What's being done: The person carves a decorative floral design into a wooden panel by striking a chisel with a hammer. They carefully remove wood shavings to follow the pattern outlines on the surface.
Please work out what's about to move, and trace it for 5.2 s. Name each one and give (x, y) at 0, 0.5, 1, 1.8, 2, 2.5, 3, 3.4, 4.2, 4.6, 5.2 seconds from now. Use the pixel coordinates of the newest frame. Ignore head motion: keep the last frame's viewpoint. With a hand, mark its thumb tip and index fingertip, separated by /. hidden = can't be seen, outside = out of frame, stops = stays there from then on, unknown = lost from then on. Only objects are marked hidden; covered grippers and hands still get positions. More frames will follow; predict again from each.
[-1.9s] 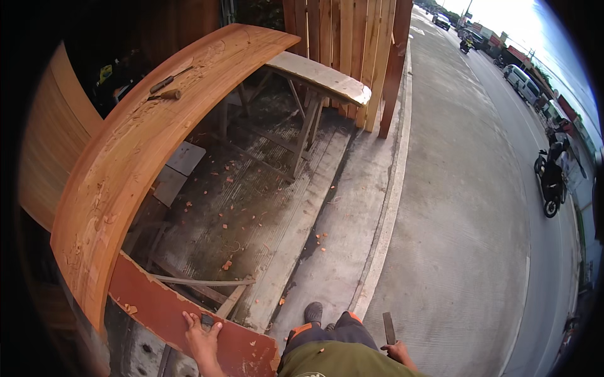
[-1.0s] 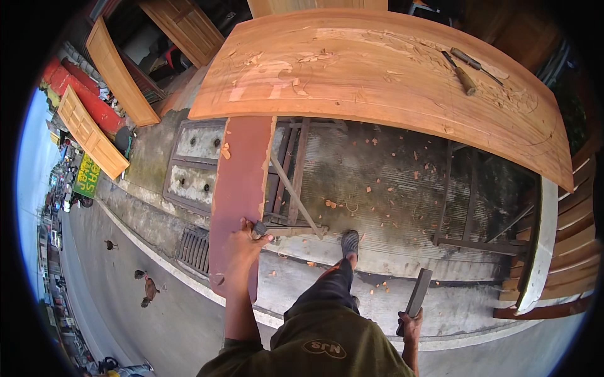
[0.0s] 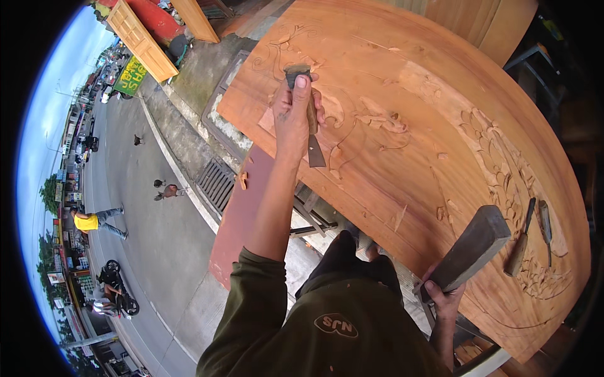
wide chisel with taped wooden handle: (310, 115) (327, 98) (336, 93) (347, 100) (345, 102) (347, 103) (344, 108) (341, 107) (342, 110) (339, 113) (331, 98)
dark wooden block mallet: (465, 252) (488, 171) (461, 43) (424, 30) (384, 59) (421, 30) (374, 69) (378, 66) (391, 46) (416, 36) (428, 17)
left hand: (300, 76)/(313, 81) (333, 56)/(338, 67) (354, 65)/(350, 72) (372, 75)/(365, 77) (370, 79)/(362, 78) (371, 78)/(365, 80) (366, 80)/(361, 85) (365, 82)/(359, 85) (364, 87)/(360, 90) (361, 89)/(357, 91) (348, 68)/(344, 73)
right hand: (426, 282)/(435, 268) (445, 203)/(469, 180) (441, 58)/(457, 52) (416, 68)/(420, 33) (413, 88)/(396, 45) (411, 72)/(414, 38) (402, 101)/(383, 55) (401, 92)/(392, 52) (410, 79)/(404, 38) (406, 66)/(419, 42) (409, 39)/(429, 23)

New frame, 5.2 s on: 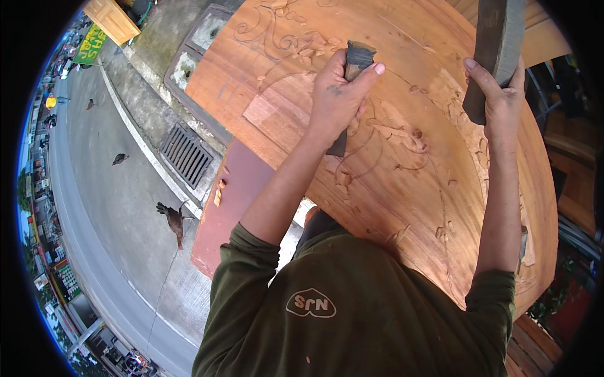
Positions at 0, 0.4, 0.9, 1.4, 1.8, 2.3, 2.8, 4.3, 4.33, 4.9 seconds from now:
wide chisel with taped wooden handle: (350, 99) (357, 104) (362, 107) (362, 112) (352, 119) (355, 111) (354, 114) (356, 122) (358, 123) (358, 128)
dark wooden block mallet: (497, 45) (412, 71) (453, 54) (404, 64) (401, 72) (407, 48) (410, 42) (485, 58) (495, 55) (469, 67)
left hand: (381, 67)/(370, 68) (393, 80)/(380, 75) (399, 89)/(387, 82) (399, 92)/(387, 85) (388, 96)/(376, 92) (391, 92)/(378, 84) (386, 94)/(374, 89) (393, 99)/(381, 96) (396, 102)/(383, 98) (391, 112)/(383, 105)
right hand: (468, 60)/(491, 46) (438, 106)/(451, 58) (443, 93)/(457, 54) (422, 112)/(422, 61) (423, 108)/(420, 59) (424, 94)/(430, 47) (427, 88)/(426, 35) (461, 82)/(482, 58) (465, 78)/(485, 56) (439, 115)/(458, 69)

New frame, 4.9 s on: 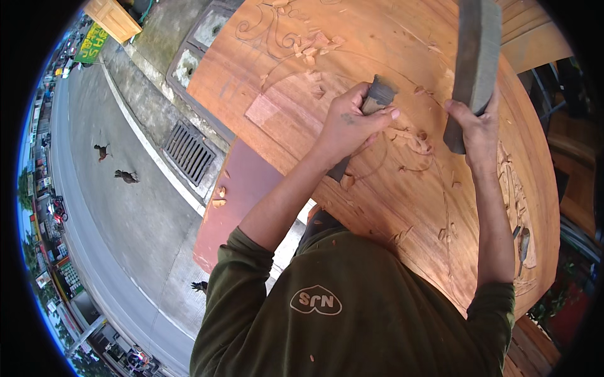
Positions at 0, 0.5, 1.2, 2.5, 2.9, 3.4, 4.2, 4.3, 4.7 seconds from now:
wide chisel with taped wooden handle: (361, 128) (358, 133) (325, 126) (383, 158) (382, 161) (372, 154) (380, 155) stops
dark wooden block mallet: (475, 68) (411, 91) (432, 86) (462, 118) (439, 130) (484, 126) (442, 114) (500, 101) (499, 108)
left hand: (395, 112)/(387, 105) (392, 120)/(383, 114) (342, 88)/(340, 95) (419, 163)/(416, 143) (422, 165)/(418, 148) (414, 143)/(407, 136) (418, 158)/(415, 137) stops
right hand: (443, 116)/(463, 69) (434, 133)/(439, 82) (427, 136)/(452, 87) (460, 155)/(490, 126) (446, 175)/(466, 130) (455, 167)/(487, 135) (452, 157)/(475, 116) (468, 141)/(497, 110) (457, 145)/(481, 109)

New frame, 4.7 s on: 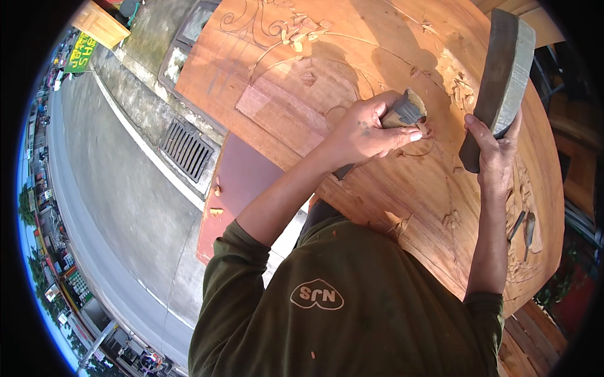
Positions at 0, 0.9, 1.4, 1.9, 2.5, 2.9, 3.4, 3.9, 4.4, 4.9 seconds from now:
wide chisel with taped wooden handle: (377, 138) (298, 101) (317, 203) (280, 133) (365, 89) (368, 94) (366, 93) (360, 95) (359, 97) (361, 102)
dark wooden block mallet: (500, 88) (493, 101) (496, 117) (491, 120) (547, 96) (494, 36) (453, 39) (419, 53) (484, 32) (413, 56)
left hand: (418, 138)/(413, 121) (336, 91)/(319, 80) (332, 208)/(336, 189) (277, 92)/(298, 89) (409, 65)/(400, 62) (412, 81)/(402, 74) (410, 79)/(400, 74) (405, 78)/(394, 74) (400, 74)/(390, 72) (401, 81)/(391, 79)
right hand: (457, 127)/(481, 89) (462, 142)/(491, 114) (466, 149)/(494, 125) (463, 151)/(487, 128) (520, 90)/(534, 83) (463, 69)/(483, 34) (452, 73)/(468, 32) (441, 91)/(449, 46) (463, 62)/(476, 34) (439, 90)/(456, 47)

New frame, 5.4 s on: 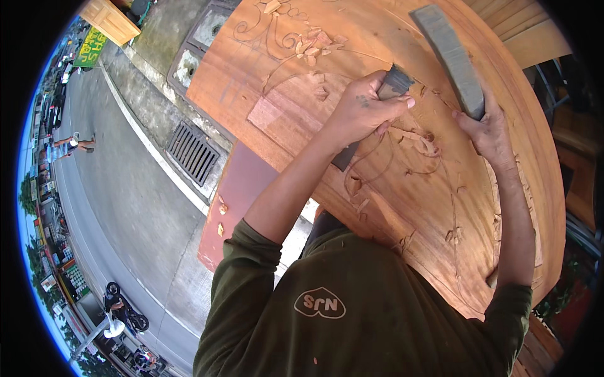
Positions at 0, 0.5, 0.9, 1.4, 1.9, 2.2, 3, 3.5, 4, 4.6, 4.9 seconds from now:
wide chisel with taped wooden handle: (373, 119) (374, 120) (371, 123) (368, 126) (362, 135) (362, 138) (343, 107) (379, 128) (379, 128) (374, 129) (373, 134)
dark wooden block mallet: (452, 62) (518, 66) (515, 62) (467, 65) (423, 90) (417, 94) (471, 90) (440, 88) (485, 66) (520, 64) (440, 77)
left hand: (412, 101)/(403, 99) (415, 105)/(405, 101) (411, 109)/(402, 103) (409, 115)/(401, 108) (403, 124)/(397, 113) (400, 128)/(396, 116) (377, 78)/(369, 74) (421, 118)/(411, 110) (420, 118)/(412, 107) (415, 113)/(405, 106) (412, 120)/(403, 109)
right hand: (459, 109)/(468, 65) (479, 93)/(500, 60) (479, 89)/(501, 61) (455, 104)/(476, 62) (443, 132)/(453, 77) (436, 140)/(441, 85) (449, 137)/(476, 98) (454, 131)/(477, 81) (457, 113)/(476, 66) (490, 79)/(510, 63) (453, 127)/(468, 75)

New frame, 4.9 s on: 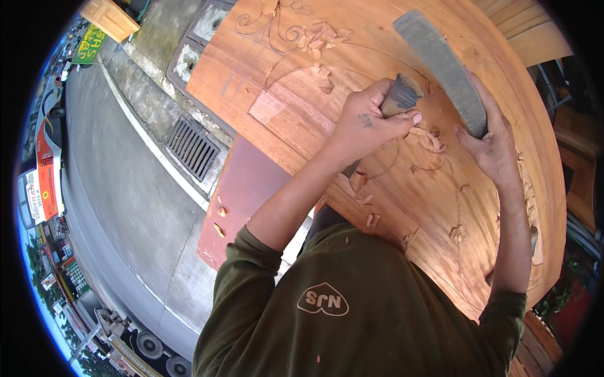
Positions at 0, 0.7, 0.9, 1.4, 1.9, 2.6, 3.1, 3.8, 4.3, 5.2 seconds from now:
wide chisel with taped wooden handle: (379, 128) (378, 132) (377, 131) (379, 146) (277, 122) (305, 186) (304, 181) (300, 150) (304, 106) (362, 223)
dark wooden block mallet: (446, 73) (431, 82) (514, 72) (437, 103) (489, 155) (477, 159) (476, 165) stops
left hand: (419, 115)/(410, 103) (416, 121)/(406, 112) (417, 121)/(408, 111) (418, 143)/(411, 126) (321, 108)/(311, 103) (327, 192)/(291, 159) (326, 188)/(289, 157) (315, 157)/(299, 133) (333, 94)/(322, 76) (375, 241)/(387, 221)
right hand: (459, 123)/(475, 72) (455, 122)/(469, 70) (474, 106)/(495, 75) (444, 155)/(459, 103) (463, 186)/(490, 162) (468, 196)/(497, 169) (473, 198)/(498, 186) stops

